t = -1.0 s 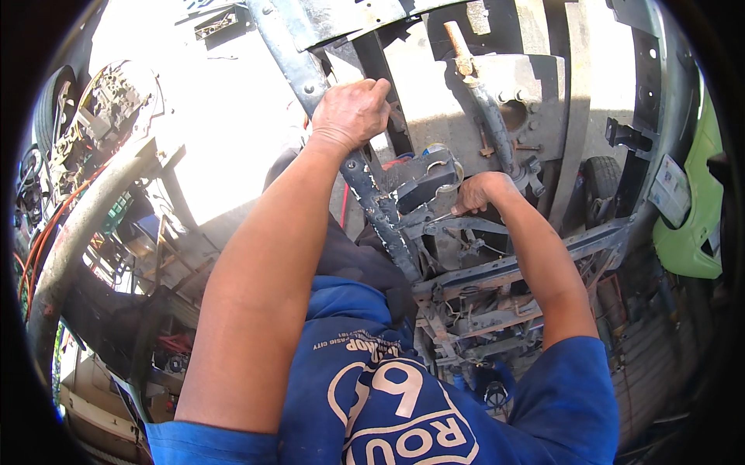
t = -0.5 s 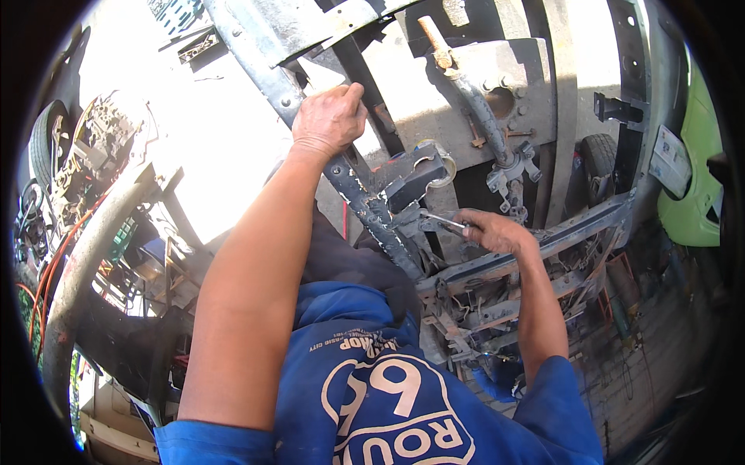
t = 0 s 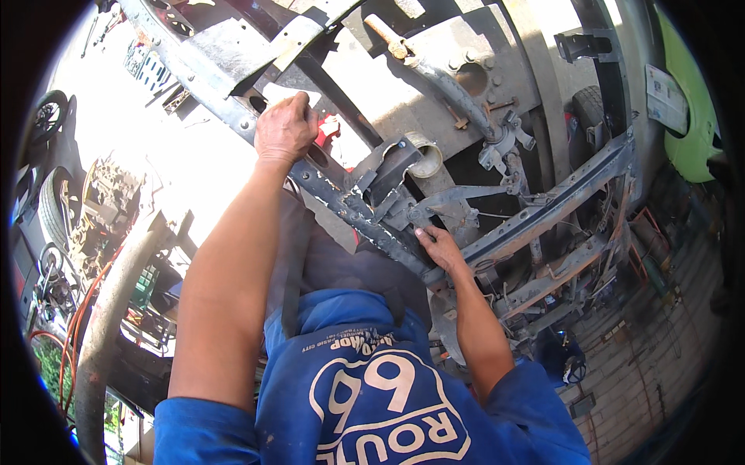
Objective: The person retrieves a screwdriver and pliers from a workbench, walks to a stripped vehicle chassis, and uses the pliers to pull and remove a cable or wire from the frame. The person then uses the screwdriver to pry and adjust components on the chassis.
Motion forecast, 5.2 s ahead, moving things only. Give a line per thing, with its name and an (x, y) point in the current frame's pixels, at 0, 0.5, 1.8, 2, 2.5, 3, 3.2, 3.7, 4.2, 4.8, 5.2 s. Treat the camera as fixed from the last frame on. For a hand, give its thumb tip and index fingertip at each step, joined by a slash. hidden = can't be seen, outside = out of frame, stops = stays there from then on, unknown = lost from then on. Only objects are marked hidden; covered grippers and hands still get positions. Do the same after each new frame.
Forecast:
flat gray metal bracket arm: (448, 195) (448, 195) (448, 195) (448, 195) (452, 174) (455, 169) (454, 173) (450, 170) (485, 197) (458, 170) hidden
left hand: (311, 109)/(302, 107) (310, 110)/(300, 109) (335, 105)/(335, 92) (432, 178)/(425, 163) (428, 176)/(404, 165) (433, 171)/(404, 162) (434, 174)/(407, 166) (425, 175)/(404, 158) (471, 189)/(445, 187) (439, 176)/(431, 175) (445, 190)/(441, 191)
right hand: (419, 231)/(426, 238) (412, 231)/(425, 231) (405, 217)/(409, 218) (399, 209)/(413, 199) (403, 204)/(399, 201) (395, 196)/(397, 195) (388, 194)/(389, 199) (393, 200)/(395, 199) (412, 225)/(412, 218) (455, 275)/(457, 266) (454, 306)/(454, 301)

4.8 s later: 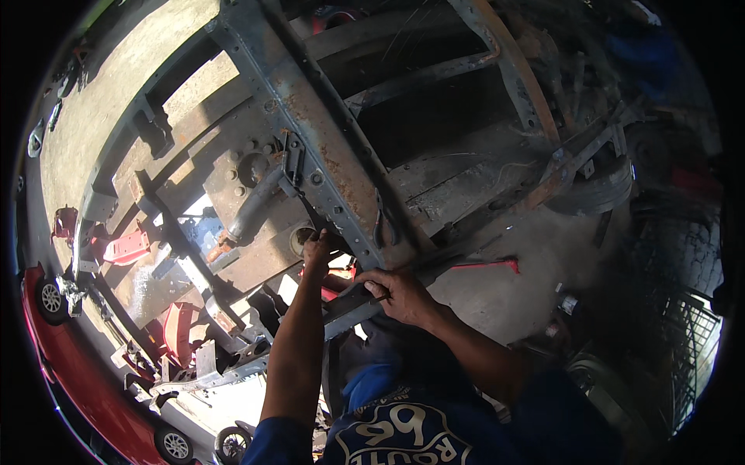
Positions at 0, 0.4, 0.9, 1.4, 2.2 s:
left hand: (325, 228)/(329, 229) (351, 212)/(357, 212) (317, 229)/(320, 225) (316, 361)/(309, 348) (403, 403)/(398, 399)
right hand: (371, 287)/(364, 280) (464, 261)/(461, 254) (463, 272)/(461, 269) (463, 337)/(462, 337) (480, 329)/(479, 324)

